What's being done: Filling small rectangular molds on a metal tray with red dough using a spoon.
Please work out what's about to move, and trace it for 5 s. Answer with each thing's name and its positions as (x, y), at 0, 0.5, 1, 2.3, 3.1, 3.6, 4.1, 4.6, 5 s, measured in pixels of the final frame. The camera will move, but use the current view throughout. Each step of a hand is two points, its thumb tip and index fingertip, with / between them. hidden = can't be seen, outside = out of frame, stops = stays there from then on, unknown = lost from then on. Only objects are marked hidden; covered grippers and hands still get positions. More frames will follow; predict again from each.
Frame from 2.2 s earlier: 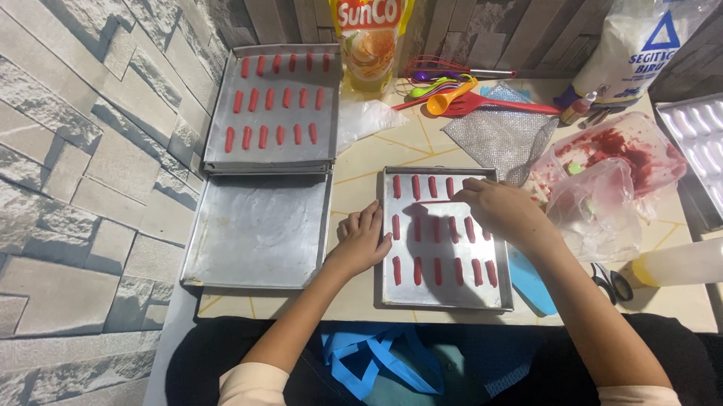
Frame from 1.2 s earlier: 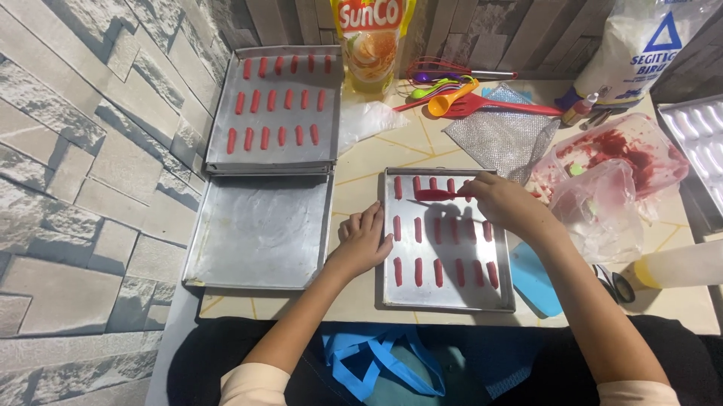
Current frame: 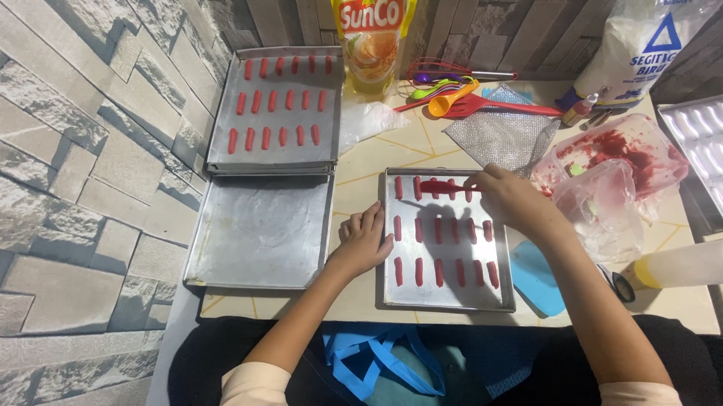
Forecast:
red silicone spatula: (459, 188) (477, 199) (479, 194) (469, 187) (456, 197) (464, 193) (475, 194) (496, 194) (449, 209)
right hand: (483, 200)/(469, 186) (494, 204)/(483, 195) (500, 203)/(481, 196) (470, 196)/(464, 185) (456, 206)/(450, 197) (474, 197)/(471, 184) (488, 192)/(483, 181) (504, 178)/(506, 178) (447, 220)/(442, 210)

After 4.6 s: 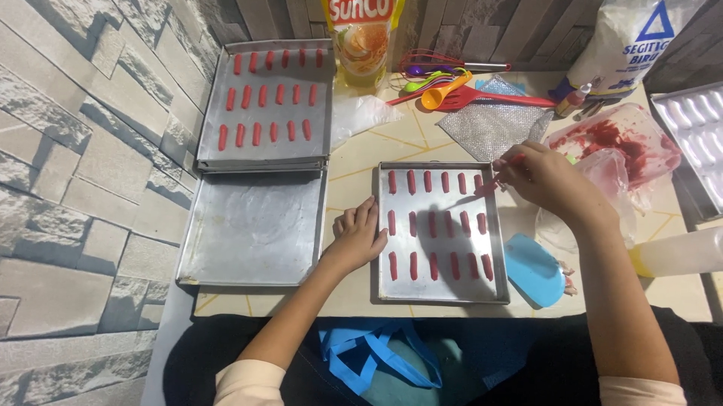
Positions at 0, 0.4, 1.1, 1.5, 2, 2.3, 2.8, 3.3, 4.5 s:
red silicone spatula: (490, 187) (443, 204) (420, 226) (415, 232) (468, 202) (470, 201) (460, 180) (465, 156) (444, 137)
metal baking tray with red dough strips: (441, 232) (441, 232) (441, 232) (441, 232) (441, 232) (440, 236) (433, 210) (432, 186) (435, 180)
left hand: (386, 231)/(377, 206) (389, 245)/(377, 212) (365, 297)/(375, 227) (370, 292)/(375, 226) (383, 203)/(375, 200) (382, 197)/(372, 203) (375, 174)/(373, 179) (376, 150)/(372, 163) (377, 154)/(370, 162)
right hand: (498, 171)/(500, 172) (441, 215)/(436, 204) (419, 235)/(418, 229) (418, 236)/(417, 232) (485, 200)/(473, 194) (521, 184)/(502, 188) (509, 159)/(490, 164) (516, 138)/(498, 142) (451, 134)/(448, 130)

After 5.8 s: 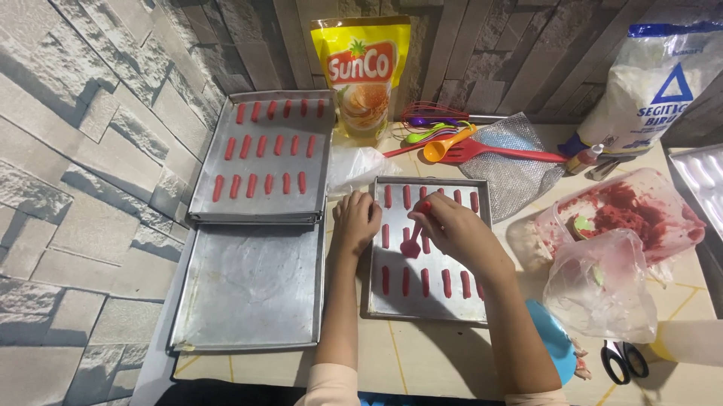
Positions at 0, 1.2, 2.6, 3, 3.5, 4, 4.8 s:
red silicone spatula: (418, 227) (444, 226) (465, 203) (461, 231) (453, 227) (461, 228) (471, 210)
right hand: (415, 217)/(418, 216) (444, 214)/(450, 215) (467, 200)/(469, 194) (461, 211)/(464, 211) (452, 212)/(455, 211) (461, 214)/(464, 212) (471, 208)/(472, 200)

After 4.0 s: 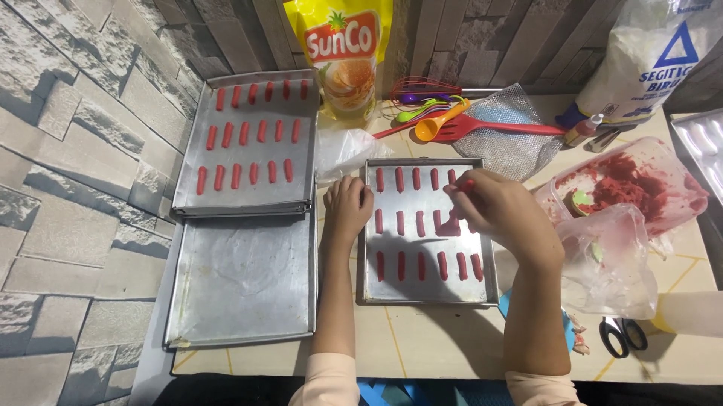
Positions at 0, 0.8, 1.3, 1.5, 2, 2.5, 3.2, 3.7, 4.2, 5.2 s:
red silicone spatula: (455, 211) (466, 191) (476, 191) (472, 216) (475, 211) (488, 208) (488, 187) (402, 229) (379, 245) (412, 261)
metal baking tray with red dough strips: (427, 231) (427, 231) (427, 231) (427, 231) (427, 231) (427, 231) (422, 228) (420, 217) stops
right hand: (455, 196)/(458, 194) (466, 189)/(467, 181) (479, 184)/(481, 181) (472, 193)/(477, 193) (478, 191)/(483, 191) (494, 181)/(504, 193) (491, 172)/(499, 181) (406, 230)/(405, 221) (382, 245)/(381, 241) (410, 255)/(413, 249)

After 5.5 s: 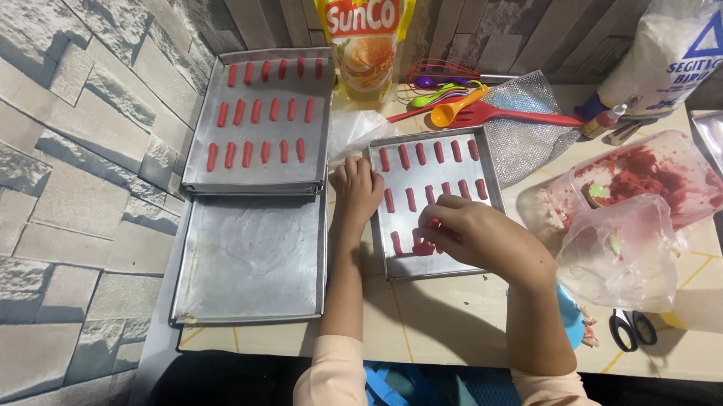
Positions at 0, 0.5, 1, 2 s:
red silicone spatula: (427, 238) (429, 216) (446, 213) (451, 230)
right hand: (428, 236)/(427, 231) (436, 222)/(433, 215) (450, 215)/(451, 207) (449, 216)/(463, 222)

